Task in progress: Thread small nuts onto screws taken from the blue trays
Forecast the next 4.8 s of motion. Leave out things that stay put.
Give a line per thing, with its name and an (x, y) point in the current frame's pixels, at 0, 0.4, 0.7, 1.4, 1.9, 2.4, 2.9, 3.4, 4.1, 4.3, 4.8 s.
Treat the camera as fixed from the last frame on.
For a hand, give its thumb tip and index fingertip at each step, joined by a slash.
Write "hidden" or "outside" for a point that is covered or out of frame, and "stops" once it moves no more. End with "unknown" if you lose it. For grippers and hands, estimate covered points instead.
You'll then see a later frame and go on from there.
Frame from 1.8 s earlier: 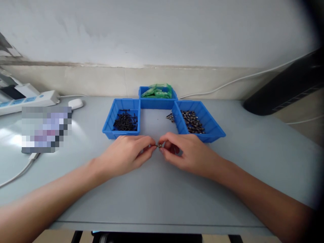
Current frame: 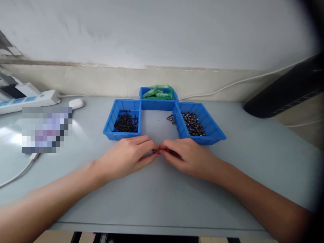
black screw with small metal nut: (158, 151) (155, 150) (157, 151) (155, 153) (156, 149) (157, 148) (182, 118) hidden hidden hidden hidden
black screw with small metal nut: hidden hidden hidden hidden hidden hidden hidden hidden hidden (155, 145) (160, 150)
left hand: (156, 156)/(154, 154) (153, 154)/(150, 154) (155, 155)/(154, 152) (153, 155)/(149, 158) (155, 153)/(150, 156) (155, 152)/(152, 152) (155, 157)/(146, 160) (151, 158)/(142, 161) (149, 157)/(142, 160) (150, 156)/(144, 158) (153, 155)/(153, 155)
right hand: (160, 152)/(166, 157) (161, 151)/(160, 153) (161, 153)/(165, 159) (161, 155)/(161, 159) (162, 152)/(164, 158) (162, 151)/(162, 157) (186, 122)/(182, 123) (173, 122)/(168, 124) (162, 133)/(159, 134) (158, 148)/(153, 143) (158, 155)/(152, 146)

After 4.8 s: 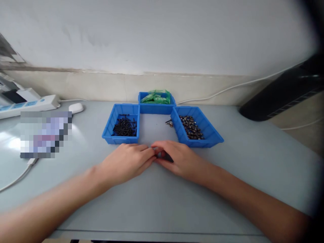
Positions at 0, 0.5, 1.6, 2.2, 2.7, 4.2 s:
left hand: (152, 158)/(152, 158) (153, 154)/(149, 156) (152, 155)/(148, 159) (151, 152)/(147, 156) (156, 156)/(148, 162) (151, 157)/(150, 158)
right hand: (157, 159)/(151, 150) (157, 153)/(156, 158) (159, 155)/(156, 157) (160, 155)/(156, 154) (160, 157)/(164, 160) (161, 159)/(165, 165)

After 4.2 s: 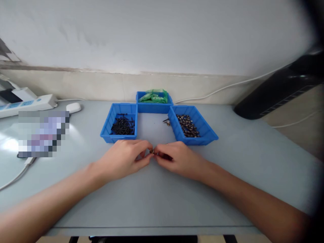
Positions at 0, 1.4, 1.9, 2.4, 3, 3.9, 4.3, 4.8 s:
left hand: (149, 155)/(148, 156) (151, 156)/(149, 158) (150, 154)/(149, 153) (149, 154)/(148, 155) (151, 152)/(152, 150) (152, 160)/(150, 163) (151, 155)/(151, 155) (154, 157)/(155, 153)
right hand: (158, 156)/(163, 162) (159, 154)/(156, 155) (159, 152)/(157, 154) (157, 152)/(156, 153) (158, 151)/(158, 155) (163, 156)/(163, 160) (160, 153)/(159, 156) (158, 154)/(159, 160)

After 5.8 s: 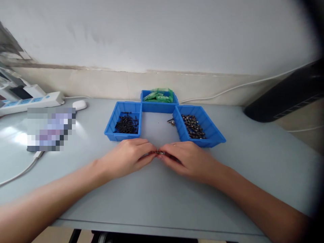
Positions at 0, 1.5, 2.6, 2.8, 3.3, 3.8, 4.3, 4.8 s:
left hand: (156, 155)/(156, 156) (153, 155)/(150, 159) (152, 155)/(150, 159) (152, 156)/(151, 160) (152, 154)/(150, 158) (152, 153)/(150, 158) (154, 154)/(148, 160) (153, 154)/(146, 160)
right hand: (161, 156)/(162, 160) (161, 157)/(163, 159) (164, 157)/(161, 155) (164, 158)/(162, 157) (164, 156)/(161, 155) (163, 154)/(162, 153) (160, 153)/(167, 160) (162, 153)/(161, 153)

